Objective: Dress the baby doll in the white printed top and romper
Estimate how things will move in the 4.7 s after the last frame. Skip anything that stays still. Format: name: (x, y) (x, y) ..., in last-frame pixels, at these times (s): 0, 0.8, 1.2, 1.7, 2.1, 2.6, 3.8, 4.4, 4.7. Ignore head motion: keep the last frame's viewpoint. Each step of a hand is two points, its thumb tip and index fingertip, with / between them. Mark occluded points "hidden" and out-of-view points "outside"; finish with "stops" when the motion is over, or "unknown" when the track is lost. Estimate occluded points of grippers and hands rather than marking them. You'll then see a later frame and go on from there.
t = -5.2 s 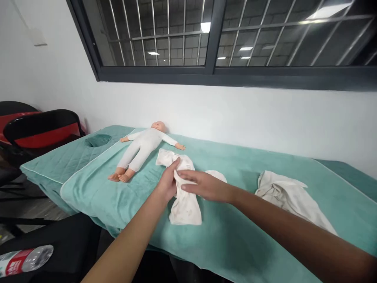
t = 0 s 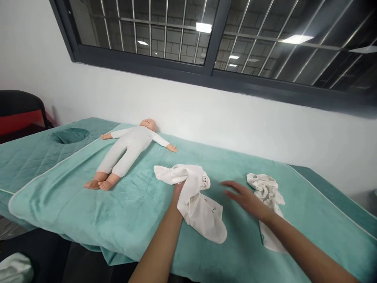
white printed baby top: (196, 197) (206, 189) (201, 186) (204, 167) (201, 179) (205, 178) (194, 169) stops
left hand: (192, 177)/(192, 174) (182, 162)/(184, 151) (187, 154)/(178, 153) (161, 142)/(163, 140) (160, 146)/(169, 138) (160, 144)/(158, 145) (189, 158)/(190, 148) (189, 162)/(186, 154) (192, 180)/(191, 170)
right hand: (229, 191)/(222, 184) (198, 153)/(190, 154) (212, 162)/(217, 167) (248, 159)/(239, 157) (231, 165)/(229, 163) (239, 167)/(239, 169) (200, 162)/(208, 153) (197, 168)/(198, 161) (200, 188)/(201, 173)

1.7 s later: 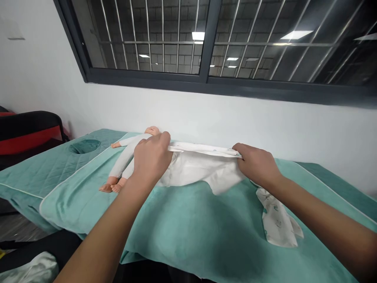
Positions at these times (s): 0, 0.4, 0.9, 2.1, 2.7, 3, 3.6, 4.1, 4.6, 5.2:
white printed baby top: (201, 167) (199, 178) (204, 178) (197, 171) (196, 171) (198, 170) (199, 169) (198, 171) (197, 171) (202, 171)
left hand: (162, 147)/(164, 145) (162, 150)/(169, 143) (163, 148)/(161, 150) (192, 161)/(192, 151) (192, 165)/(189, 157) (195, 182)/(194, 172) (187, 186)/(188, 188) (166, 169)/(166, 168) (155, 158)/(154, 160) (153, 154)/(153, 155)
right hand: (242, 158)/(235, 157) (228, 165)/(226, 163) (237, 166)/(238, 168) (203, 164)/(210, 155) (199, 170)/(200, 163) (203, 189)/(203, 175) (223, 188)/(221, 191) (222, 188)/(213, 184) (180, 166)/(184, 159) (181, 161)/(181, 151)

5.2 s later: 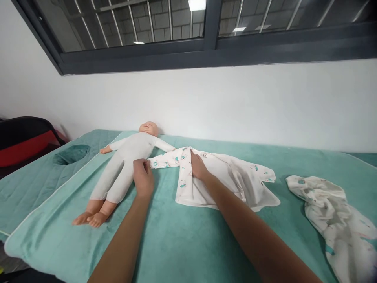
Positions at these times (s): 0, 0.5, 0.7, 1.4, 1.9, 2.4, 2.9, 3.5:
white printed baby top: (217, 179) (218, 183) (222, 187) (216, 199) (212, 195) (215, 201) (212, 193) (211, 192)
left hand: (148, 162)/(148, 162) (186, 202)/(184, 183) (172, 199)/(178, 189) (161, 196)/(163, 188) (162, 190)/(162, 188) (156, 193)/(159, 187) (172, 194)/(172, 185) (168, 191)/(170, 186)
right hand: (187, 165)/(186, 151) (186, 176)/(189, 157) (183, 187)/(182, 171) (203, 223)/(199, 202) (262, 191)/(267, 194) unknown

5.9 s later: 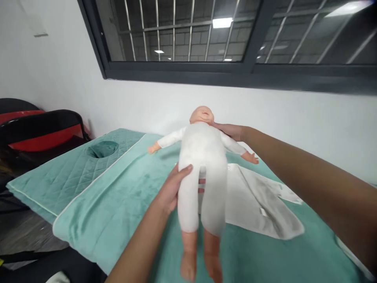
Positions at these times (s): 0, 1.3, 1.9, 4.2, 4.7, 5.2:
baby doll: (203, 161) (246, 199) (245, 197) (237, 192) (240, 194) (221, 185)
white printed baby top: (250, 198) (218, 197) (224, 195) (237, 187) (236, 185) (267, 212)
left hand: (193, 167)/(194, 162) (204, 170)/(203, 174) (226, 168)/(221, 169) (238, 201)/(234, 187) (250, 198)/(248, 202) (262, 176)/(269, 175)
right hand: (210, 124)/(204, 137) (207, 180)/(209, 176) (214, 173)/(218, 175) unknown

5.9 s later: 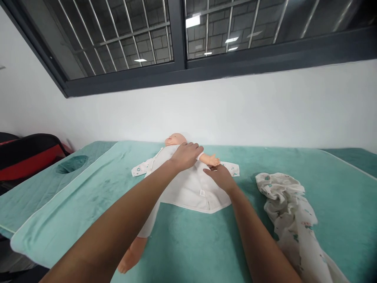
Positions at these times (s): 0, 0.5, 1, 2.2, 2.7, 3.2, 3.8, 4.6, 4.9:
baby doll: (160, 173) (161, 171) (171, 180) (178, 181) stops
white printed baby top: (193, 189) (199, 181) (195, 176) (173, 168) (169, 171) (173, 171) (174, 170) (168, 169) (169, 170)
left hand: (194, 155)/(199, 156) (194, 158)/(197, 158) (205, 156)/(205, 155) (164, 165)/(167, 169) (146, 168)/(149, 167) (137, 173)/(138, 167) (134, 172)/(135, 167) stops
right hand: (205, 169)/(207, 169) (221, 156)/(219, 161) (199, 170)/(194, 155) (192, 172)/(196, 162) (203, 179)/(204, 180) (228, 164)/(230, 166) (234, 166)/(238, 164) (233, 164)/(239, 173) (236, 156)/(238, 162)

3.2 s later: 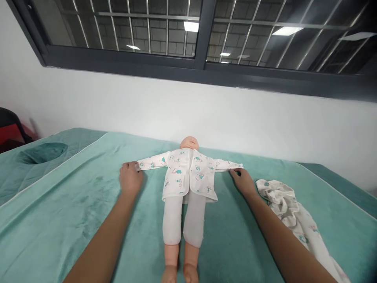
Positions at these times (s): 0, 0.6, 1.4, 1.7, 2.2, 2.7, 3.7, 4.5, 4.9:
white printed baby top: (189, 173) (192, 172) (193, 171) (192, 171) (193, 170) (196, 170) (150, 195) stops
white printed baby romper: (293, 218) (293, 218) (293, 218) (293, 218) (293, 218) (293, 218) (310, 247) outside hidden
left hand: (138, 171)/(138, 164) (135, 170)/(135, 164) (134, 168)/(134, 163) (134, 168)/(135, 164) (135, 169)/(137, 164) (133, 169)/(133, 164) (155, 209)/(158, 207) (160, 220)/(151, 209) (206, 230)/(201, 207)
right hand: (233, 169)/(233, 171) (238, 171)/(240, 169) (239, 169)/(243, 178) (240, 161)/(240, 167) (239, 162)/(242, 158) (207, 190)/(208, 186) (269, 195)/(273, 194) (208, 236)/(204, 235) (207, 219)/(196, 228)

